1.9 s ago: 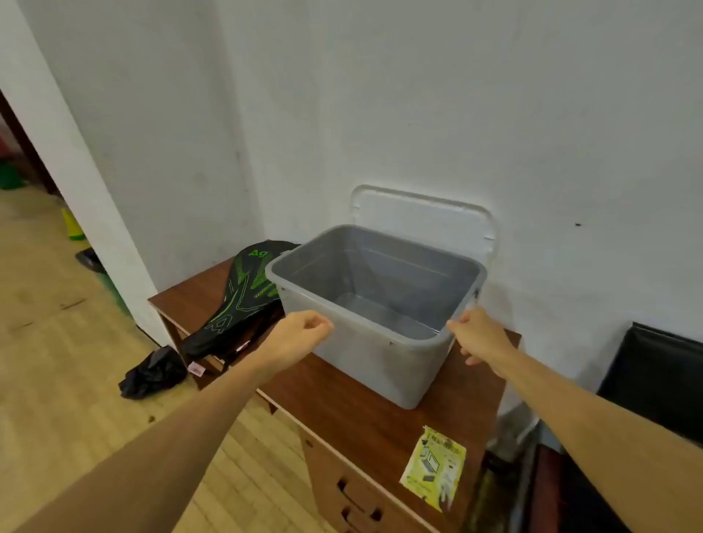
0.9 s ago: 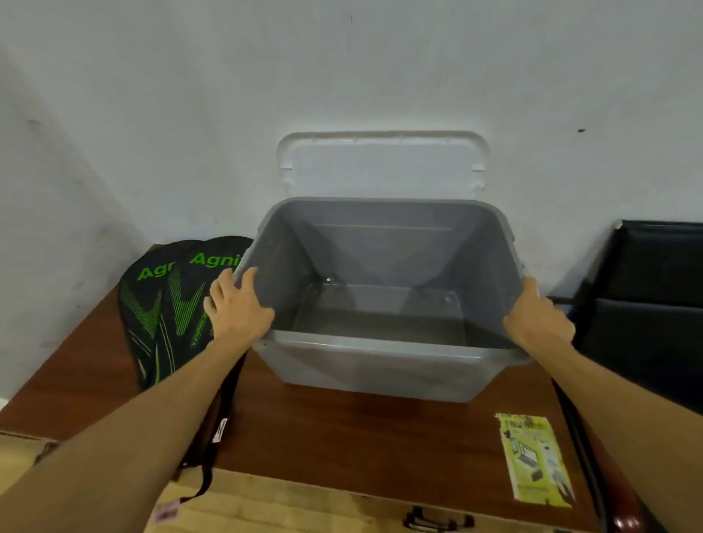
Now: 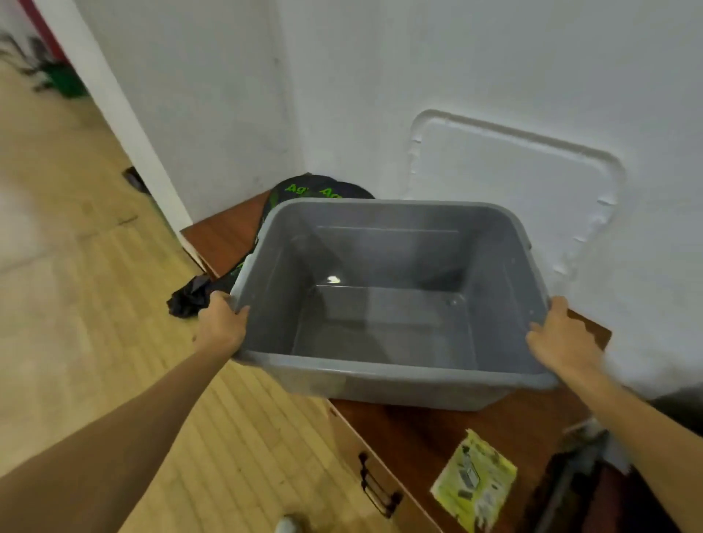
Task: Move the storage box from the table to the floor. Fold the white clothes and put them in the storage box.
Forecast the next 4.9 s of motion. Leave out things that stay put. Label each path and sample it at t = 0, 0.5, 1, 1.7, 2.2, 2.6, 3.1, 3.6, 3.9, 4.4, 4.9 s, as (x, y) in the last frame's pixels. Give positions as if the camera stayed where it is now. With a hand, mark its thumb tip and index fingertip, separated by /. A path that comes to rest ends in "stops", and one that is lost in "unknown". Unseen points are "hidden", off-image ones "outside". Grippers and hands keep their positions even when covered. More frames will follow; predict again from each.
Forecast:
gray plastic storage box: (390, 306) (263, 402) outside outside outside outside outside outside outside hidden hidden
left hand: (246, 306)/(231, 304) outside outside outside outside outside outside outside outside outside outside
right hand: (533, 329)/(550, 312) (402, 374)/(407, 343) outside/(315, 525) outside outside outside outside outside outside outside outside

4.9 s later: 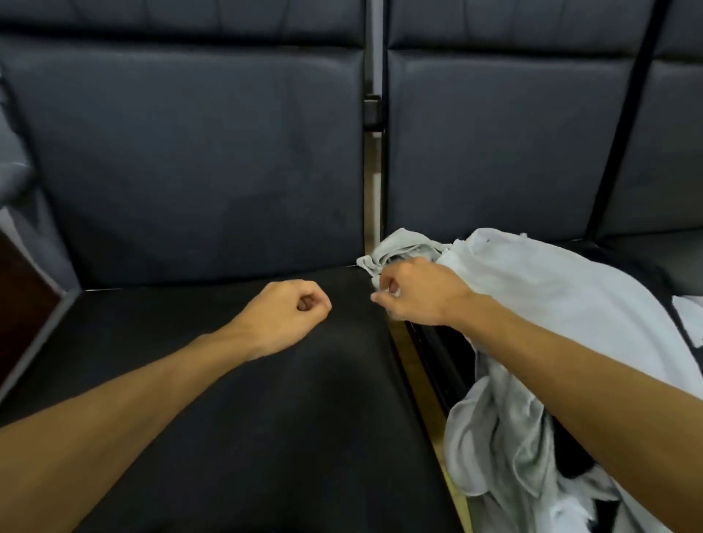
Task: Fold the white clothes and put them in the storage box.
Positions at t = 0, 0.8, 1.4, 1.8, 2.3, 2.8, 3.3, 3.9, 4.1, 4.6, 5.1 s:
white tank top: (571, 313) (660, 430) outside (364, 516) outside outside outside outside outside outside (223, 529)
left hand: (329, 304)/(336, 309) (434, 341)/(441, 344) (126, 467)/(187, 440) (41, 475)/(67, 481) (109, 502)/outside outside outside outside outside outside outside
right hand: (370, 292)/(384, 291) (585, 249)/(564, 262) (211, 446)/outside (351, 477)/(352, 417) outside (261, 496)/(266, 434) outside/(269, 492) outside (241, 512)/(264, 528) outside outside/(333, 426)

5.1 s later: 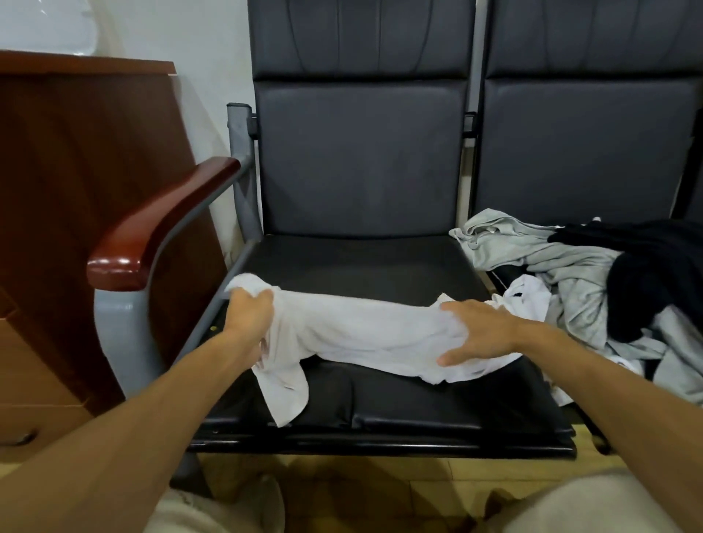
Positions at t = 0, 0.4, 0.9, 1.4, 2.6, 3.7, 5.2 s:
white tank top: (379, 335) (381, 347) (389, 357) (393, 337) (385, 366) (362, 377) (356, 377)
left hand: (266, 289)/(260, 291) (334, 320)/(347, 317) (393, 379)/(380, 366) (344, 298)/(353, 308) (303, 313)/(312, 312) (245, 316)/(269, 317) (249, 307)/(254, 309)
right hand: (434, 359)/(439, 309) (444, 351)/(454, 350) (413, 343)/(412, 350) (446, 355)/(441, 365) (448, 332)/(439, 308) (463, 319)/(453, 329) (451, 328)/(451, 334)

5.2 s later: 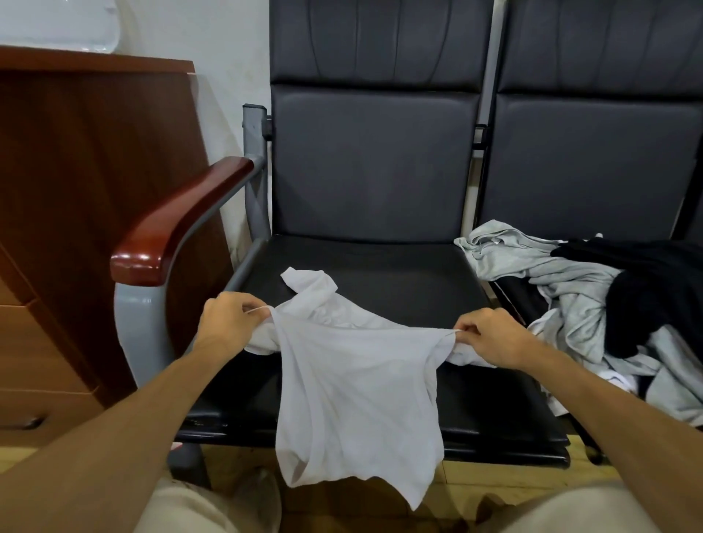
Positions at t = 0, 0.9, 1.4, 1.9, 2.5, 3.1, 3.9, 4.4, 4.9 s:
white tank top: (360, 379) (392, 253) (437, 340) (374, 396) (385, 352) (379, 354) (384, 365) (392, 351) (391, 344)
left hand: (260, 306)/(264, 308) (275, 40)/(291, 72) outside (238, 222)/(238, 239) (303, 229)/(295, 231) (318, 281)/(322, 268) (346, 403)/(353, 364) (394, 401)/(378, 373) (359, 397)/(357, 402)
right hand: (454, 335)/(454, 342) (556, 92)/(549, 147) outside/(683, 39) (510, 212)/(530, 262) (464, 238)/(467, 243) (441, 280)/(429, 276) (412, 391)/(409, 376) (446, 449)/(429, 374) (476, 389)/(467, 399)

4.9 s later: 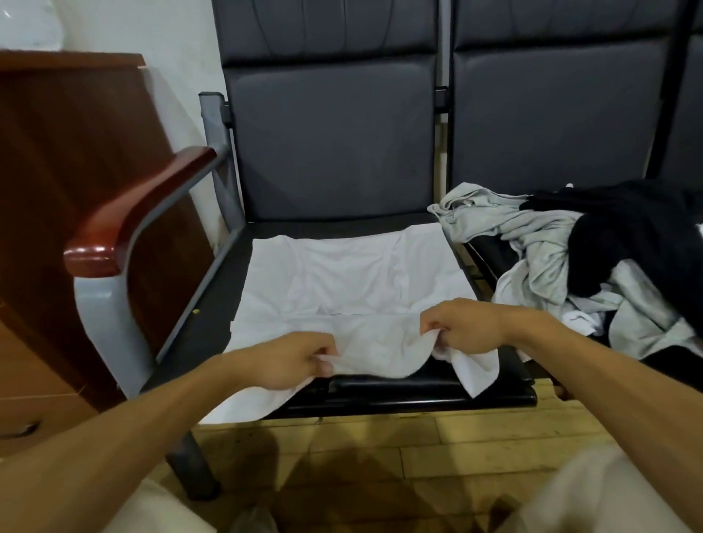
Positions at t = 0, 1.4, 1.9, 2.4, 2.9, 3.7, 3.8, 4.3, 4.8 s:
white tank top: (357, 308) (335, 303) (344, 292) (352, 298) (341, 298) (330, 325) (334, 327) (383, 311) (423, 322)
left hand: (330, 362)/(327, 366) (242, 286)/(251, 295) (236, 232)/(233, 235) (251, 259)/(249, 263) (302, 317)/(307, 293) (246, 314)/(208, 289) (251, 320)/(221, 300) (307, 259)/(309, 262) (459, 284)/(452, 275)
right hand: (444, 342)/(434, 351) (441, 303)/(435, 310) (440, 242)/(436, 246) (435, 256)/(435, 256) (388, 301)/(392, 281) (382, 297)/(388, 303) (378, 294)/(381, 299) (449, 262)/(438, 262) (509, 257)/(498, 252)

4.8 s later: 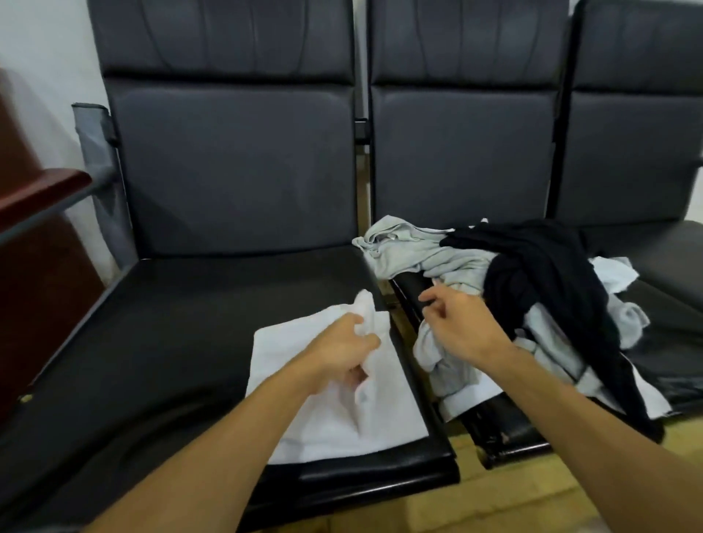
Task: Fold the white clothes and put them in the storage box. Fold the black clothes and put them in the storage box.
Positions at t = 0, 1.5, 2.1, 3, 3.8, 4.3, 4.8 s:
white tank top: (335, 390) (235, 413) (155, 400) hidden hidden hidden hidden
left hand: (376, 338)/(370, 326) (193, 384)/(188, 381) (127, 314)/(138, 323) unknown
right hand: (428, 305)/(418, 297) (284, 381)/(310, 370) (241, 330)/(224, 334) unknown

